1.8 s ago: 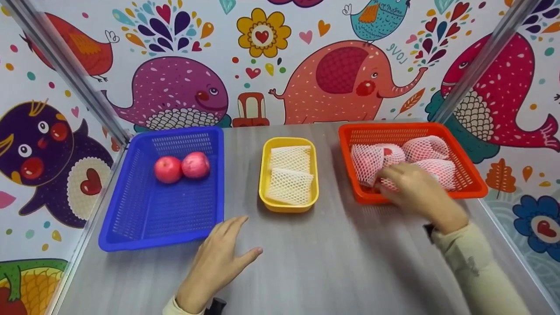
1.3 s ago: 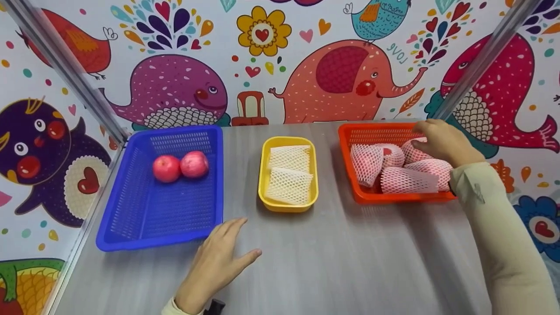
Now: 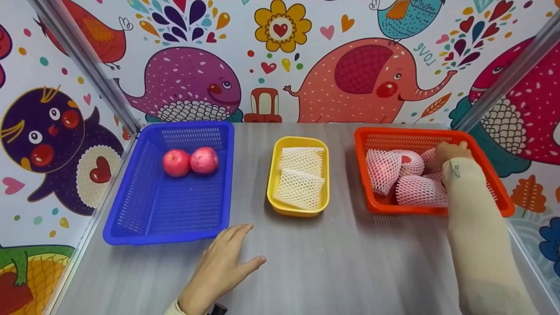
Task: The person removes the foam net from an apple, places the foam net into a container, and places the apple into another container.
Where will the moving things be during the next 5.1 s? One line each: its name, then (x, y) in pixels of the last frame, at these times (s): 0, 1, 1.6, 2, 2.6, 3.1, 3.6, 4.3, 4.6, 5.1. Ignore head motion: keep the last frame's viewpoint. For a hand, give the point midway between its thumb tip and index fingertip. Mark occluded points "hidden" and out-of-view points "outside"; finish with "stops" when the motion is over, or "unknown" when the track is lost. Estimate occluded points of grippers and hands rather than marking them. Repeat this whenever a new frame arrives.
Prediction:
red apple: (433, 159) (423, 146) (350, 239) (317, 266) (316, 270) (318, 264) (314, 263) (312, 260) (306, 266) (298, 266)
white foam net: (432, 159) (420, 146) (347, 238) (314, 265) (314, 269) (316, 262) (312, 261) (311, 259) (306, 265) (305, 266)
left hand: (258, 246) (264, 250) (267, 254) (266, 256) (268, 258) (279, 263) (292, 263) (293, 263) (298, 266) (289, 267)
right hand: (431, 165) (417, 148) (346, 235) (315, 261) (314, 266) (315, 259) (311, 258) (309, 257) (305, 262) (316, 266)

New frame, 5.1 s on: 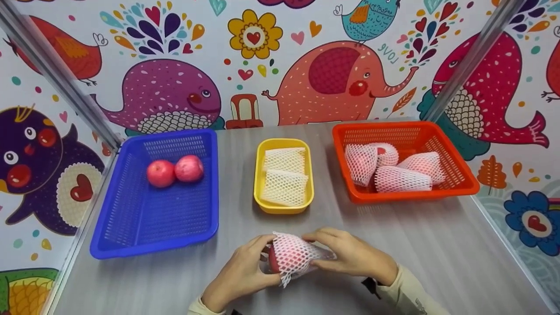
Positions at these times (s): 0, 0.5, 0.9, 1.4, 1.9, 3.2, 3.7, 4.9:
red apple: (288, 255) (279, 251) (271, 246) (251, 241) (254, 246) (254, 248) (255, 249) (205, 191)
white foam net: (295, 255) (299, 253) (304, 254) (317, 247) (301, 194) (282, 191) stops
left hand: (281, 260) (279, 256) (272, 252) (250, 247) (253, 252) (253, 253) (254, 254) (202, 197)
right hand: (306, 256) (318, 261) (321, 263) (336, 249) (319, 195) (296, 193) (318, 209) (334, 241)

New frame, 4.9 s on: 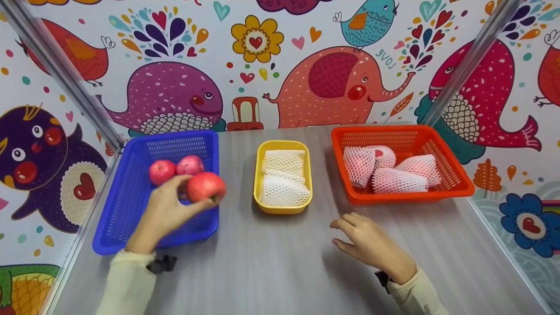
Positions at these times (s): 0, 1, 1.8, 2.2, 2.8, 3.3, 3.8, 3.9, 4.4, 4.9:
red apple: (207, 188) (191, 184) (184, 185) stops
red apple: (396, 181) (396, 181) (396, 181) (396, 181) (396, 181) (389, 178) (389, 174) (389, 169) (371, 180) (323, 225)
white foam net: (400, 181) (400, 181) (400, 181) (400, 181) (400, 181) (384, 176) (385, 172) (385, 168) (373, 179) (327, 224)
left hand: (203, 194) (192, 185) (257, 230) (261, 248) (260, 248) (260, 249) (261, 248) (261, 248) (261, 247) (268, 254)
right hand: (331, 239) (331, 242) (332, 239) (347, 220) (385, 179) (383, 184) (386, 178) (388, 175) (371, 185) (324, 230)

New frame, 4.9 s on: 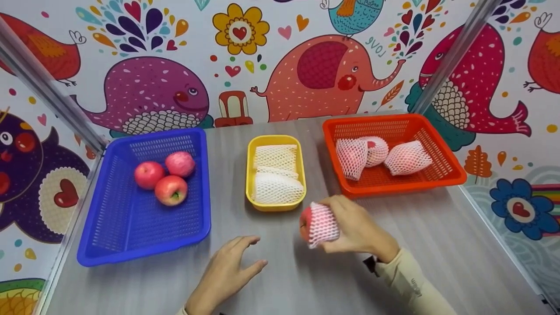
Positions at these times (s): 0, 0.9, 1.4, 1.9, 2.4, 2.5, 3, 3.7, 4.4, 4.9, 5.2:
red apple: (318, 225) (289, 254) (282, 252) (271, 254) (268, 255) (268, 255) (267, 255) (267, 256) (269, 255) (222, 224) (172, 200)
white foam net: (323, 225) (296, 254) (301, 251) (303, 199) (270, 158) (268, 158) (267, 172) (279, 171) stops
left hand: (263, 255) (285, 259) (279, 258) (269, 259) (266, 261) (266, 261) (264, 261) (266, 262) (266, 260) (219, 231) (172, 205)
right hand: (320, 227) (290, 256) (298, 253) (302, 203) (273, 160) (270, 160) (271, 181) (288, 186) (311, 234) (315, 238) (317, 241)

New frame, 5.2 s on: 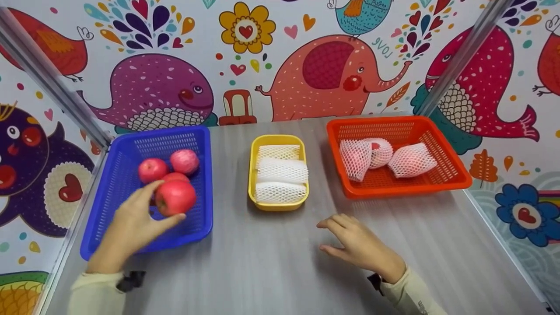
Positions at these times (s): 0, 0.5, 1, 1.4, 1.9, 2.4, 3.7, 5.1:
red apple: (175, 198) (148, 191) (148, 200) stops
red apple: (412, 161) (412, 161) (412, 161) (412, 161) (412, 161) (412, 161) (408, 162) (380, 171)
white foam net: (413, 161) (413, 161) (413, 161) (413, 161) (413, 161) (413, 161) (405, 162) (377, 171)
left hand: (175, 202) (145, 196) (144, 204) (149, 197) (199, 230) (234, 256) (241, 264) (247, 261)
right hand: (319, 241) (322, 246) (324, 250) (323, 251) (322, 252) (320, 254) (397, 162) (379, 175)

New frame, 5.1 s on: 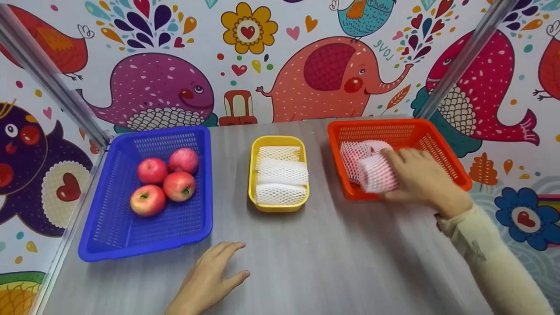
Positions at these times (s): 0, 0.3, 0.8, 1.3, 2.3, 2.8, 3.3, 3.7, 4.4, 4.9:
red apple: (382, 173) (341, 217) (301, 258) (298, 260) (286, 263) (279, 261) (269, 256) (253, 247) (243, 252) (245, 256)
white foam net: (378, 173) (339, 217) (299, 258) (296, 260) (286, 265) (281, 261) (279, 258) (282, 253) (290, 178) (273, 143)
left hand: (248, 263) (249, 264) (251, 267) (255, 267) (280, 267) (278, 263) (264, 257) (255, 249) (245, 253) (247, 258)
right hand: (380, 177) (341, 218) (300, 260) (299, 262) (284, 264) (285, 261) (297, 259) (302, 253) (311, 175) (288, 143)

